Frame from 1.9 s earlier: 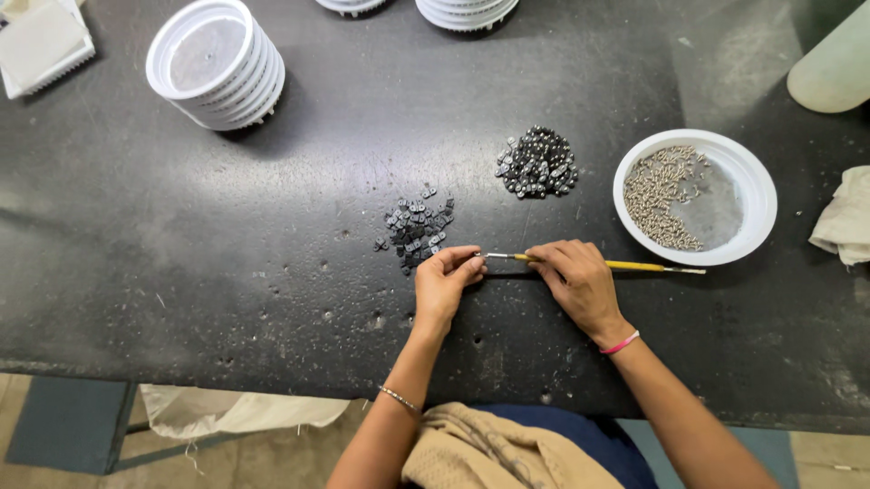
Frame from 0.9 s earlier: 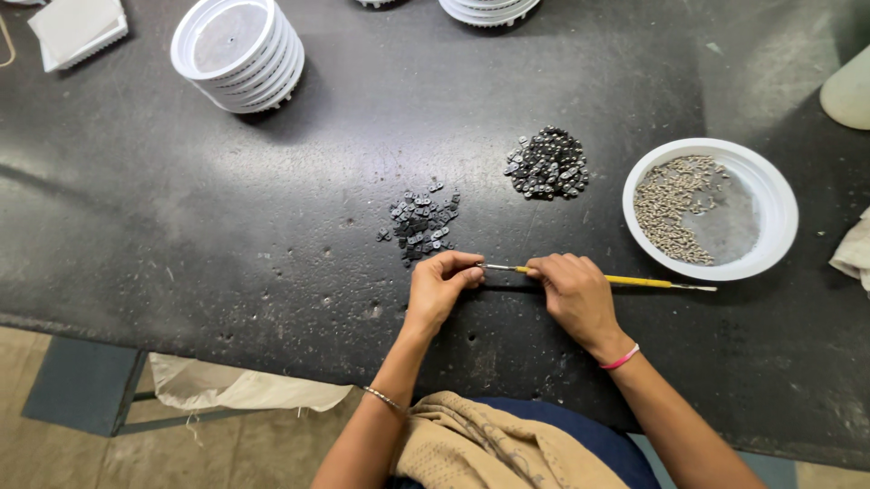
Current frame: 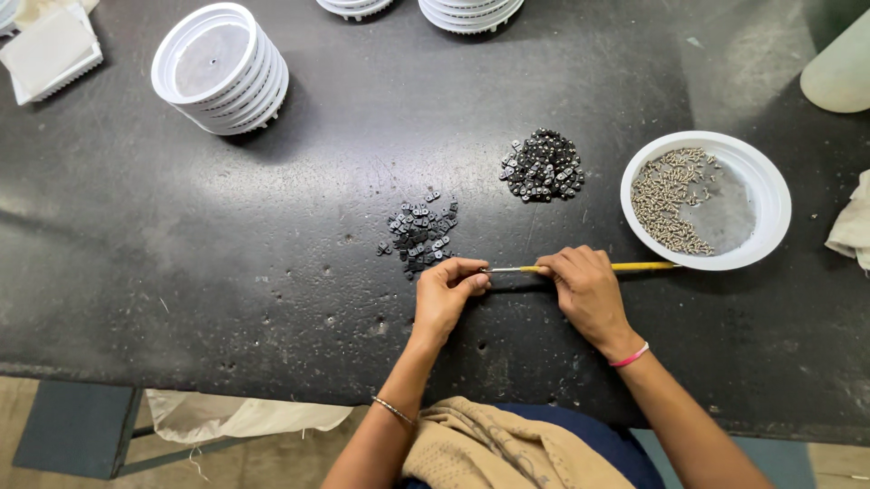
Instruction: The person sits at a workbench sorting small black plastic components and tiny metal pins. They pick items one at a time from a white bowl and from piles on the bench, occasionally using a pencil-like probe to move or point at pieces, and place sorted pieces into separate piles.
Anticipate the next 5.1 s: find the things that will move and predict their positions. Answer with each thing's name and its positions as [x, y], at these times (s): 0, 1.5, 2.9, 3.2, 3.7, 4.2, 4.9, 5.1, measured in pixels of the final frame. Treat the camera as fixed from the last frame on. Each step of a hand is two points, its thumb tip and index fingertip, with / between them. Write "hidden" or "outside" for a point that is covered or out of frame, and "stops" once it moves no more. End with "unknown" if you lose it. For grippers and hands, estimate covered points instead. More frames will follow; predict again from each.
yellow pencil-like probe: [594, 268] [595, 266] [588, 267] [588, 268] [591, 266] [616, 293] stops
left hand: [483, 277]/[485, 266] [482, 271]/[484, 261] [478, 272]/[479, 262] [478, 273]/[480, 263] [479, 271]/[481, 261] [506, 148]/[511, 120] [394, 212]/[392, 203] [425, 210]/[423, 200]
right hand: [543, 272]/[541, 265] [542, 271]/[542, 261] [535, 271]/[538, 261] [539, 270]/[540, 264] [533, 272]/[536, 261] [554, 297]/[557, 286] stops

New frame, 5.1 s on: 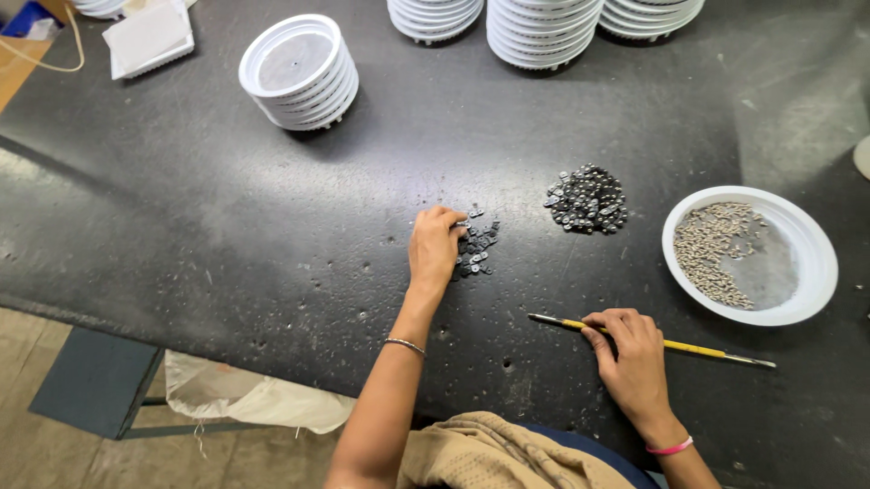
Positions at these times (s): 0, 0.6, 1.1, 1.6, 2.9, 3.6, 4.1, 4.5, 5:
small black plastic component: hidden [484, 256] [491, 309] [524, 306] [544, 335] [487, 309] [500, 300] stops
tiny metal pin: hidden hidden hidden [707, 247] [543, 335] [487, 307] hidden hidden hidden
left hand: [463, 228]/[464, 217] [478, 260]/[478, 252] [485, 315]/[488, 303] [516, 314]/[520, 302] [536, 338]/[539, 330] [475, 312]/[472, 304] [489, 302]/[498, 292] [491, 303]/[501, 298] [489, 304]/[495, 301]
right hand: [586, 332]/[590, 322] [689, 302]/[699, 288] [747, 255]/[751, 248] [702, 253]/[705, 246] [559, 341]/[549, 331] [738, 248]/[742, 233] [737, 243]/[739, 243] [742, 245]/[746, 246] [742, 239]/[755, 236]

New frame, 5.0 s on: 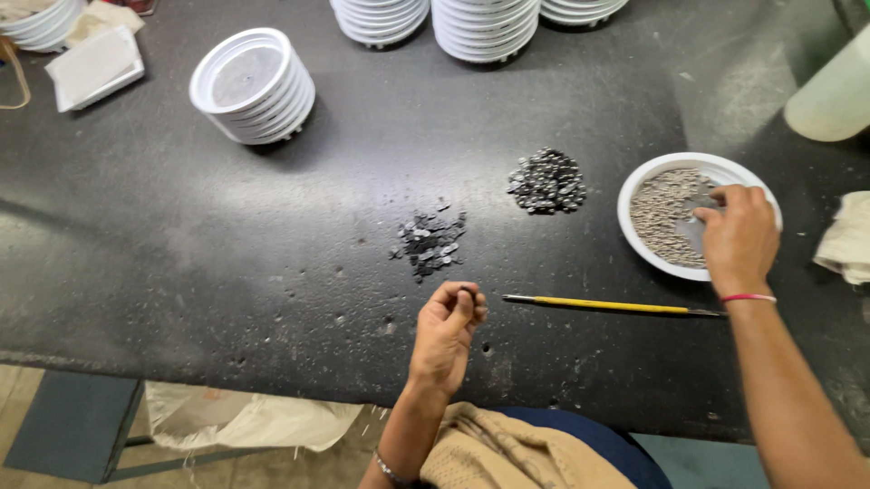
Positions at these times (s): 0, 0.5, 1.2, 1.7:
small black plastic component: [470, 292] [462, 284] [501, 297] [514, 303]
tiny metal pin: hidden hidden [567, 267] [519, 303]
left hand: [463, 296]/[469, 292] [459, 294]/[466, 287] [494, 305]/[496, 301] [508, 313]/[511, 308]
right hand: [696, 206]/[708, 201] [701, 211]/[706, 200] [579, 267]/[572, 266] [526, 305]/[526, 303]

